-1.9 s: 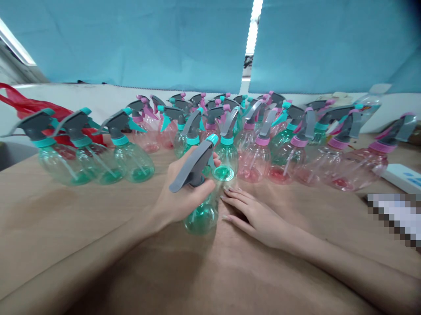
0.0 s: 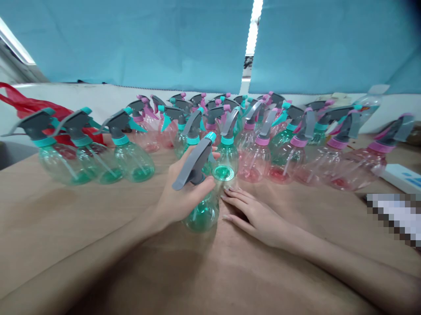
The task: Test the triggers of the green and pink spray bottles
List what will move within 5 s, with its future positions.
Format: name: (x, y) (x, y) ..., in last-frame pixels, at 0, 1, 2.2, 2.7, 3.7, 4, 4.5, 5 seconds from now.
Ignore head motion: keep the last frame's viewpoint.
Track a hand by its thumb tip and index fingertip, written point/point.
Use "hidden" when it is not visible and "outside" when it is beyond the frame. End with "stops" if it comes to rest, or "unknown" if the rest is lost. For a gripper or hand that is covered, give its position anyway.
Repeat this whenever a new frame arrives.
left hand: (212, 177)/(216, 155) (213, 174)/(217, 154) (207, 180)/(215, 166) (207, 180)/(214, 165) (213, 176)/(217, 157) stops

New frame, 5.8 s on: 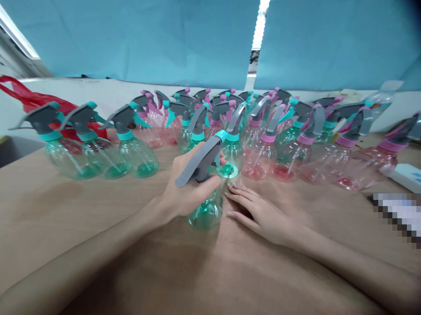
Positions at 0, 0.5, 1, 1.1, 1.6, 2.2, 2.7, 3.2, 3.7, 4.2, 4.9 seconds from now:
left hand: (214, 177)/(222, 164) (212, 177)/(217, 165) (218, 172)/(223, 155) (218, 172)/(224, 155) (219, 172)/(223, 154) (218, 172)/(223, 154) (220, 171)/(223, 154) (218, 173)/(223, 154) (216, 177)/(219, 167) (220, 175)/(224, 156) (219, 173)/(224, 157)

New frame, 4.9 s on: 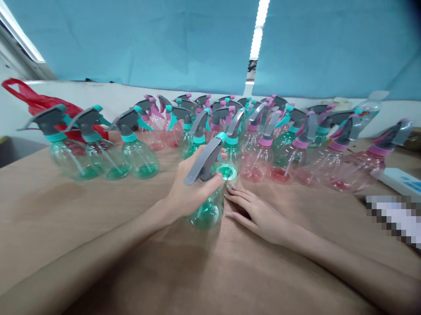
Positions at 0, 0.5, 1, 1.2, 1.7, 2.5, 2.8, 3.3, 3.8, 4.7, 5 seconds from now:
green spray bottle with grey head: (205, 187) (206, 188) (172, 186) (164, 181) (172, 161) (167, 152) (167, 148) stops
green spray bottle with grey head: (198, 144) (198, 144) (198, 144) (198, 144) (198, 144) (198, 144) (198, 144) (198, 144) (198, 152) (198, 193) (212, 211)
left hand: (219, 174)/(224, 159) (214, 178)/(223, 157) (175, 169)/(175, 150) (152, 186)/(145, 159) (146, 177)/(145, 169) (152, 187)/(153, 177) (154, 188)/(157, 178) (158, 189)/(163, 177) (158, 190)/(163, 184) (184, 211)/(183, 193) (221, 211)/(208, 164)
right hand: (228, 216)/(223, 197) (228, 209)/(214, 186) (150, 214)/(159, 179) (149, 203)/(156, 169) (153, 181)/(167, 149) (153, 177)/(160, 137) (174, 183)/(174, 161) (197, 161)/(203, 148) (188, 156)/(202, 144) (189, 206)/(206, 190) (203, 230)/(208, 196)

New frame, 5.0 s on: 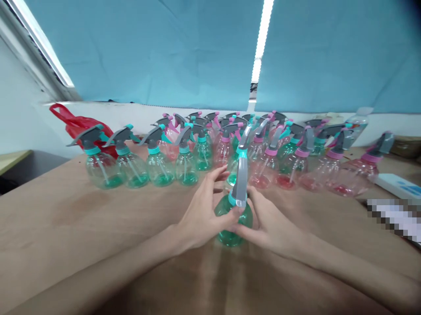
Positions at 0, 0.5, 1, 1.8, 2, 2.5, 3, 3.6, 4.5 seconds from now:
green spray bottle with grey head: (236, 208) (262, 215) (236, 193) (237, 190) (240, 189) stops
left hand: (243, 208)/(229, 170) (275, 203)/(276, 181) (245, 185)/(254, 169) (248, 183)/(258, 165) (252, 181)/(261, 162) (253, 179)/(259, 164) stops
right hand: (228, 225)/(229, 197) (246, 249)/(249, 210) (260, 244)/(247, 214) (259, 234)/(249, 206) (259, 234)/(248, 205) (259, 232)/(249, 206) stops

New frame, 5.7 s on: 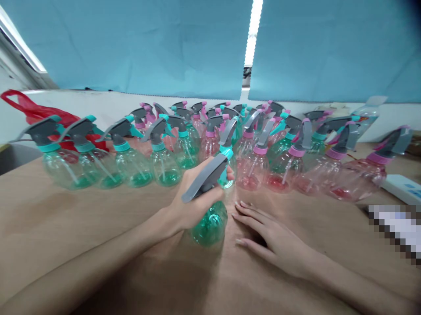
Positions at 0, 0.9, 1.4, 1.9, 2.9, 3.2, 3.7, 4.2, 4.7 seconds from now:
left hand: (224, 191)/(232, 181) (230, 188)/(236, 167) (231, 191)/(236, 158) (226, 189)/(238, 164) (224, 190)/(234, 176) (225, 190)/(229, 180) (224, 192)/(236, 168) (225, 193)/(235, 164) (224, 193)/(239, 163)

